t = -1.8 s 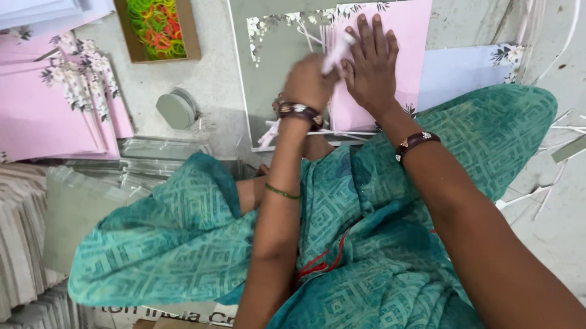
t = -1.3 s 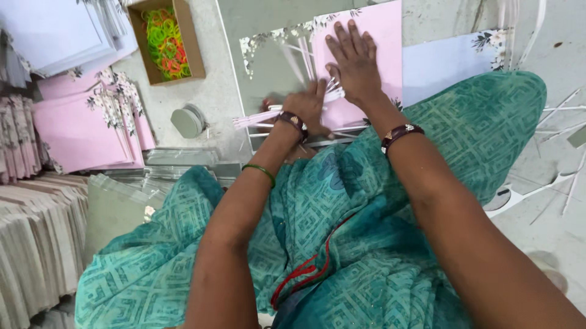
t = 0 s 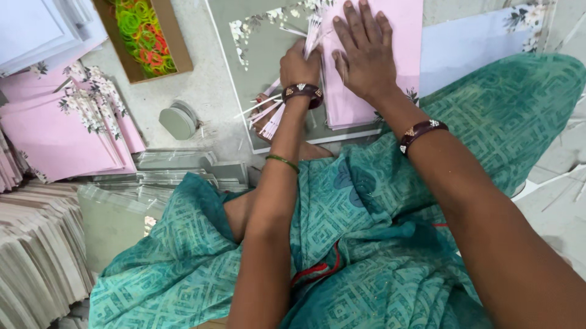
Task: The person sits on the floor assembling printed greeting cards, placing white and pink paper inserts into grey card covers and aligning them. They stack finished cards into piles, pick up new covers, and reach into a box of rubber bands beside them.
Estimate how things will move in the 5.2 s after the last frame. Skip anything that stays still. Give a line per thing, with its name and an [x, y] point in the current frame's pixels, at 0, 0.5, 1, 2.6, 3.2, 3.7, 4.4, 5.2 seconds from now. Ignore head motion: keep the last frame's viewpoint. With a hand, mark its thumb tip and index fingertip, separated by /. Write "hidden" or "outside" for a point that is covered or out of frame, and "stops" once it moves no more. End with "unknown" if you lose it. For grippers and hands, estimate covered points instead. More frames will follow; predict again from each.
stack of pink floral cards: [374, 57] [374, 57] [370, 56] outside outside outside outside outside
bunch of thin pink paper strips: [293, 78] [290, 85] [298, 85] outside stops
left hand: [318, 49]/[309, 50] [316, 49]/[298, 53] [332, 50]/[313, 52] unknown
right hand: [336, 54]/[340, 21] [334, 53]/[339, 19] outside outside outside outside outside outside

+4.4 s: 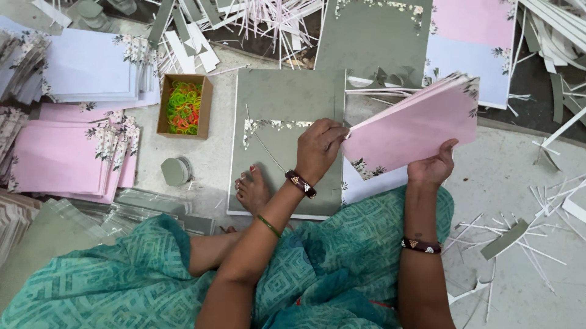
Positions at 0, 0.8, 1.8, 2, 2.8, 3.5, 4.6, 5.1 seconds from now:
stack of pink floral cards: [414, 126] [416, 128] [120, 73] [15, 129] [104, 139] stops
stack of pale blue floral cards: [374, 185] [374, 185] [374, 185] [374, 185] [375, 181] [385, 185] [396, 191] [410, 181]
left hand: [342, 137]/[346, 131] [290, 127]/[290, 113] [164, 92]/[162, 96] [72, 134]/[72, 149] [113, 103]/[83, 90] [357, 156]/[346, 155] [329, 195]/[332, 192] [399, 179]/[392, 166]
right hand: [455, 138]/[450, 124] [452, 139]/[455, 124] [364, 120]/[369, 100] [374, 122]/[375, 111] [371, 166]/[375, 154] [365, 189]/[370, 175] [396, 196]/[395, 192] [362, 196]/[362, 188]

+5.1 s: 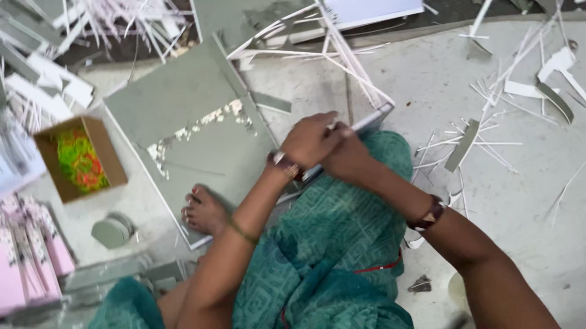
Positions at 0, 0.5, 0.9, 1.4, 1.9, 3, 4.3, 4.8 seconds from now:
stack of pale blue floral cards: [353, 135] [320, 143] [315, 144] [312, 142] [274, 144] [265, 147] [271, 147] [237, 143]
long white paper trim strips: [362, 73] [362, 73] [347, 57] [337, 76] [337, 76] [337, 76] [285, 95] [348, 97]
left hand: [345, 133]/[334, 121] [342, 122]/[339, 117] [343, 123]/[344, 119] [295, 109]/[291, 95] [250, 115]/[246, 109] [230, 118]/[230, 105] [221, 136]/[220, 124] [196, 127]/[188, 119]
right hand: [319, 162]/[315, 154] [341, 159]/[337, 147] [345, 97]/[348, 94] [360, 65]/[368, 57] [320, 113]/[307, 113] [306, 121]/[292, 103] [316, 131]/[311, 132] [360, 86]/[350, 101]

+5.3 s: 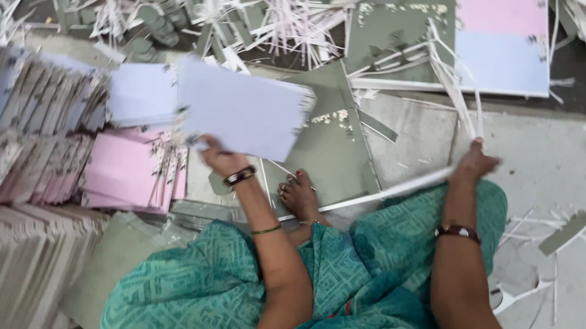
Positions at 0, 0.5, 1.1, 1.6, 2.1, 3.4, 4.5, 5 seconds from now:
stack of pale blue floral cards: [245, 110] [340, 123] [321, 101] [141, 78] [155, 91] [147, 92] stops
stack of grey floral card covers: [325, 146] [325, 146] [325, 146] [325, 146] [325, 146] [380, 95] [381, 121] [378, 139]
long white paper trim strips: [469, 137] [455, 97] [455, 97] [455, 97] [455, 97] hidden hidden hidden
grey die-cut waste frame: [398, 62] [398, 62] [398, 62] [398, 62] [398, 62] [584, 88] [528, 97] [454, 68]
left hand: [202, 129]/[191, 124] [307, 117]/[297, 122] [300, 119]/[295, 112] [151, 96]/[154, 109] [152, 110]/[143, 120] [293, 93]/[284, 80] [282, 88]/[293, 91] [273, 96]/[287, 120]
right hand: [479, 131]/[494, 142] [362, 126]/[370, 96] [358, 118]/[361, 99] [366, 156]/[374, 131] [371, 152]/[381, 131] [461, 92]/[468, 78] [488, 103]/[458, 93] [449, 139]/[446, 110]

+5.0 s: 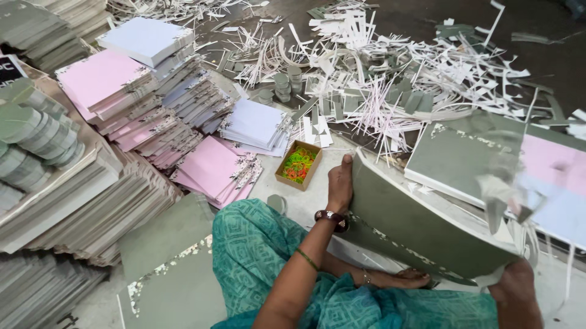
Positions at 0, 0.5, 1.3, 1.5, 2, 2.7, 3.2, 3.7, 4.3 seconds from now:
stack of grey floral card covers: [421, 228] [407, 221] [418, 207] [423, 203] [413, 194] [413, 201] [392, 215] [391, 215] [380, 209]
grey die-cut waste frame: [508, 196] [543, 202] [536, 233] [537, 226] [515, 208] [545, 220] [570, 231] outside [561, 301]
left hand: [347, 157]/[348, 181] [486, 195]/[473, 165] [502, 201]/[493, 185] [493, 201]/[504, 184] [491, 184]/[497, 160] [482, 195]/[497, 181] [452, 188]/[457, 182] [465, 200]/[470, 192] [447, 189]/[453, 186]
right hand: [491, 255]/[493, 230] [519, 225]/[497, 210] [481, 213]/[506, 205] [488, 214]/[507, 204] [482, 193]/[494, 186] [486, 217]/[495, 199] [463, 200]/[468, 201] [483, 211]/[483, 216] [524, 297]/[507, 298]

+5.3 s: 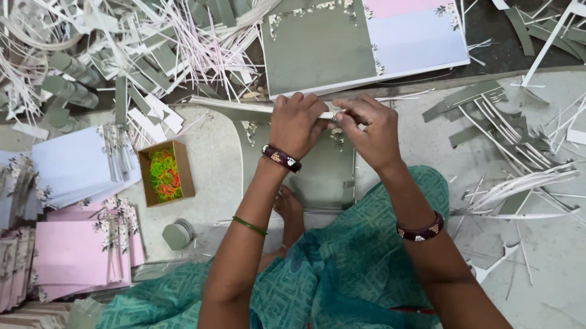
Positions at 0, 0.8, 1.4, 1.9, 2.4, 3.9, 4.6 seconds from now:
stack of grey floral card covers: [293, 151] [295, 154] [291, 147] [314, 136] [307, 150] [313, 145] [329, 133]
small bundle of grey offcuts: hidden hidden hidden hidden [258, 121] [229, 120] [184, 152]
left hand: [328, 123]/[324, 113] [330, 123]/[329, 119] [377, 103]/[374, 91] [288, 147]/[278, 134] [260, 119]/[259, 110] [238, 111]/[244, 114] [167, 151]/[187, 150]
right hand: [341, 114]/[336, 101] [357, 104]/[353, 103] [316, 103]/[314, 73] [297, 95]/[298, 83] [275, 121]/[289, 106] [278, 119]/[290, 103] [320, 86]/[331, 75]

